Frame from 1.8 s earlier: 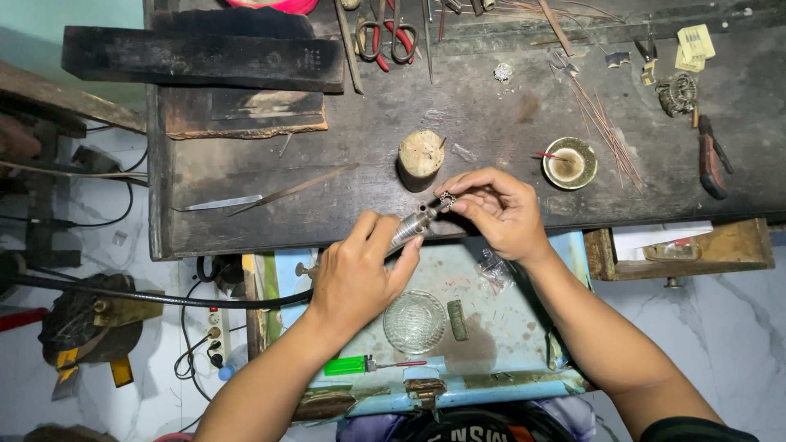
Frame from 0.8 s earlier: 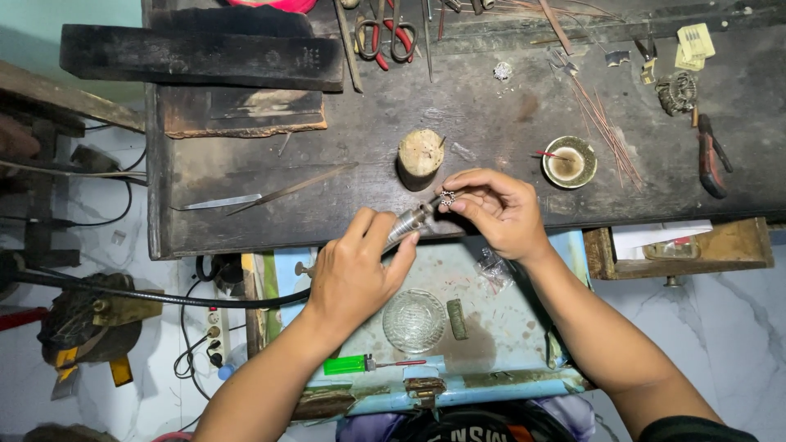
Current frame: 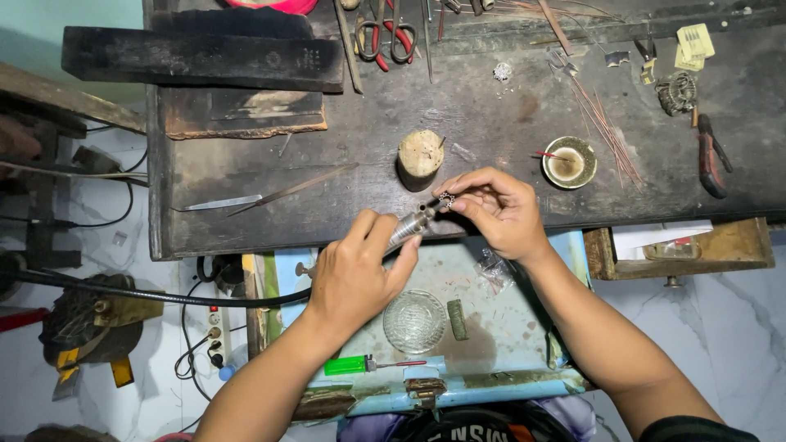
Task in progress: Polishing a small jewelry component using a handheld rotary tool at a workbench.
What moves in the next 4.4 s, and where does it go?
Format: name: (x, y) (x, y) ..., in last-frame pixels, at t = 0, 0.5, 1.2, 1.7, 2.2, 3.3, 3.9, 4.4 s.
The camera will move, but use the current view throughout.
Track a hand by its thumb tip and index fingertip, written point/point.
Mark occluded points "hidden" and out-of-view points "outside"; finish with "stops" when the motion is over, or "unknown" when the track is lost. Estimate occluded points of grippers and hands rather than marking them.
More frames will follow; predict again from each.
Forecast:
silver rotary tool handpiece: (404, 228) (403, 226) (402, 225) (406, 230) (389, 220) (403, 223) stops
left hand: (414, 241)/(399, 231) (413, 239)/(398, 229) (411, 238)/(396, 229) (414, 241)/(399, 231) (401, 234)/(385, 221) (406, 240)/(400, 216) stops
right hand: (454, 201)/(454, 189) (455, 199)/(454, 189) (453, 202)/(451, 188) (452, 202)/(450, 192) (451, 200)/(452, 183) (450, 200)/(454, 172) stops

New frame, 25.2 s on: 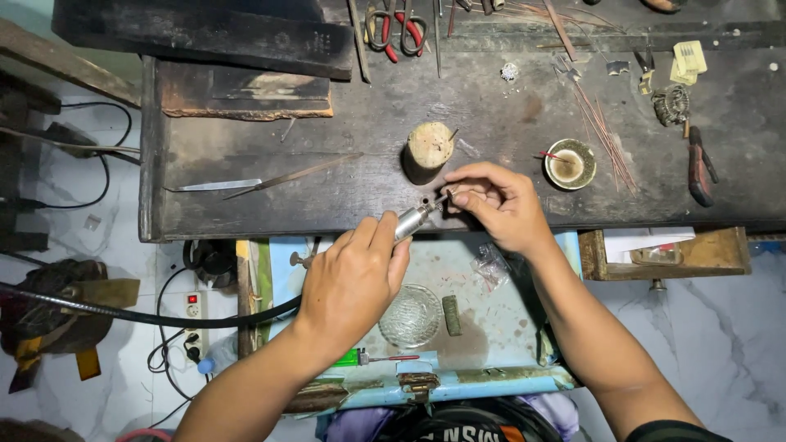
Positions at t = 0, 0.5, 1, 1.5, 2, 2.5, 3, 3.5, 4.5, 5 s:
right hand: (454, 194)/(449, 176) (449, 204)/(446, 192) (450, 201)/(448, 188) (450, 202)/(449, 186) (447, 205)/(445, 195) (449, 205)/(447, 195) (449, 204)/(446, 191) (448, 204)/(445, 191) (449, 203)/(447, 192) (450, 201)/(445, 184)

